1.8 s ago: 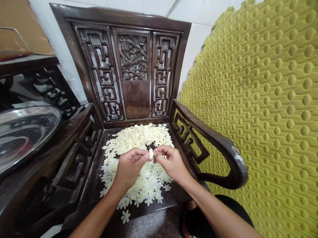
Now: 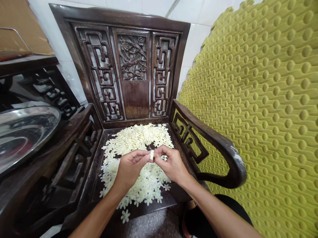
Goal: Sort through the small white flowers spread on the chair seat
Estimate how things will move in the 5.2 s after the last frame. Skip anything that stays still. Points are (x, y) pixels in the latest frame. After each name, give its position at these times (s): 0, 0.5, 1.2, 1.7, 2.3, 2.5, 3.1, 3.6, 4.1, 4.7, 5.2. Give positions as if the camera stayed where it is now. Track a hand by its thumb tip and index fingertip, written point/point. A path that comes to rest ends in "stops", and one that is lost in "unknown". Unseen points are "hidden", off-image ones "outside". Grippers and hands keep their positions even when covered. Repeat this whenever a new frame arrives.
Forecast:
small stack of white flowers: (152, 155) (151, 155) (145, 151) (147, 152) (149, 154) (146, 153) (150, 155) stops
left hand: (151, 156)/(151, 155) (150, 154)/(149, 154) (143, 150)/(142, 150) (146, 151)/(144, 151) (148, 152)/(147, 153) (145, 151)/(143, 151) (151, 156)/(149, 155) (151, 155)/(150, 154) (150, 154)/(148, 154) (146, 152)/(144, 152) (148, 154)/(147, 154)
right hand: (156, 156)/(154, 158) (155, 154)/(153, 157) (155, 152)/(154, 154) (154, 153)/(153, 153) (155, 153)/(152, 156) (157, 152)/(154, 156) (153, 155)/(152, 158) (155, 155)/(152, 159) (156, 154)/(154, 159) (160, 149)/(158, 152) (155, 155)/(154, 159)

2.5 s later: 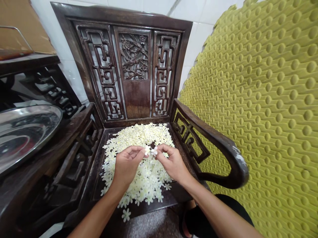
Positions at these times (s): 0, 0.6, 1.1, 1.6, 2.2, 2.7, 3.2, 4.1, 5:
left hand: (146, 150)/(145, 150) (152, 155)/(151, 154) (152, 155)/(151, 154) (151, 154)/(149, 154) (147, 151)/(145, 151) (149, 153)/(148, 153) (150, 154)/(149, 154) (148, 152)/(148, 153) (152, 155)/(152, 155)

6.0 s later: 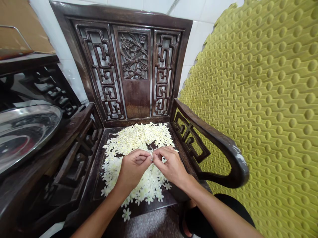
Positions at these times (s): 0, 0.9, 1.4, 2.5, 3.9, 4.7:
left hand: (152, 158)/(151, 158) (150, 153)/(147, 154) (149, 154)/(147, 153) (149, 154)/(147, 154) (149, 155)/(147, 155) (153, 157)/(152, 155)

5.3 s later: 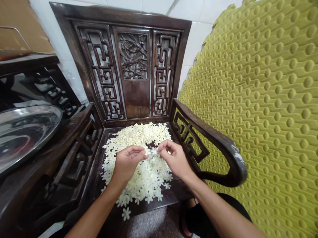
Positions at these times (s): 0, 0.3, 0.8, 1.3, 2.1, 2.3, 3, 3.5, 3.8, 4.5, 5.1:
small stack of white flowers: (147, 153) (147, 152) (149, 151) (151, 153) (152, 156) (152, 156) (152, 155) (151, 154) (149, 153) stops
left hand: (146, 151)/(144, 150) (147, 150)/(144, 150) (148, 152)/(146, 151) (151, 156)/(150, 155) (153, 159)/(150, 148) (153, 158)/(150, 148) (152, 156)/(148, 149) (151, 155)/(149, 153) (151, 154)/(147, 152) (151, 152)/(148, 152) (151, 152)/(149, 154)
right hand: (161, 150)/(159, 150) (160, 148)/(160, 149) (154, 152)/(154, 150) (154, 155)/(153, 156) (155, 156)/(155, 160) (156, 156)/(155, 160) (155, 154)/(153, 159) (155, 153)/(153, 158) (151, 155)/(150, 156) (155, 151)/(152, 157) (158, 149)/(156, 148)

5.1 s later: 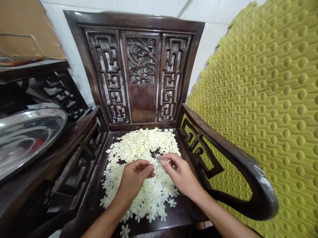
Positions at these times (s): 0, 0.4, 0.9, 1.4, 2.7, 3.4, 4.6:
left hand: (155, 165)/(153, 166) (158, 170)/(158, 170) (159, 172)/(158, 171) (156, 167)/(158, 170) (156, 168)/(158, 171) (156, 168)/(158, 171) (157, 172)/(157, 174)
right hand: (163, 162)/(161, 159) (159, 168)/(156, 171) (160, 167)/(157, 175) (159, 168)/(157, 174) (159, 167)/(152, 168) (157, 168)/(154, 167) (159, 167)/(155, 173)

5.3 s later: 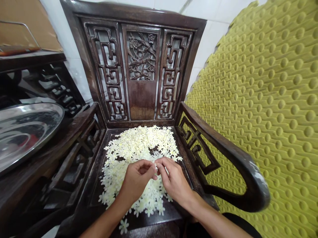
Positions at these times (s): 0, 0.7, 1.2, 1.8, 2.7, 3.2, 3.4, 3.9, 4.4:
left hand: (157, 167)/(156, 171) (155, 165)/(154, 168) (157, 169)/(156, 169) (152, 160)/(151, 164) (154, 163)/(156, 162) (155, 163)/(157, 167) (157, 166)/(158, 164) (158, 166)/(157, 167) (156, 164)/(157, 170)
right hand: (159, 164)/(155, 169) (157, 165)/(154, 173) (160, 162)/(156, 167) (165, 157)/(161, 160) (159, 164)/(155, 168) (158, 164)/(155, 166) (160, 163)/(157, 166) (160, 164)/(158, 168) (159, 164)/(157, 170)

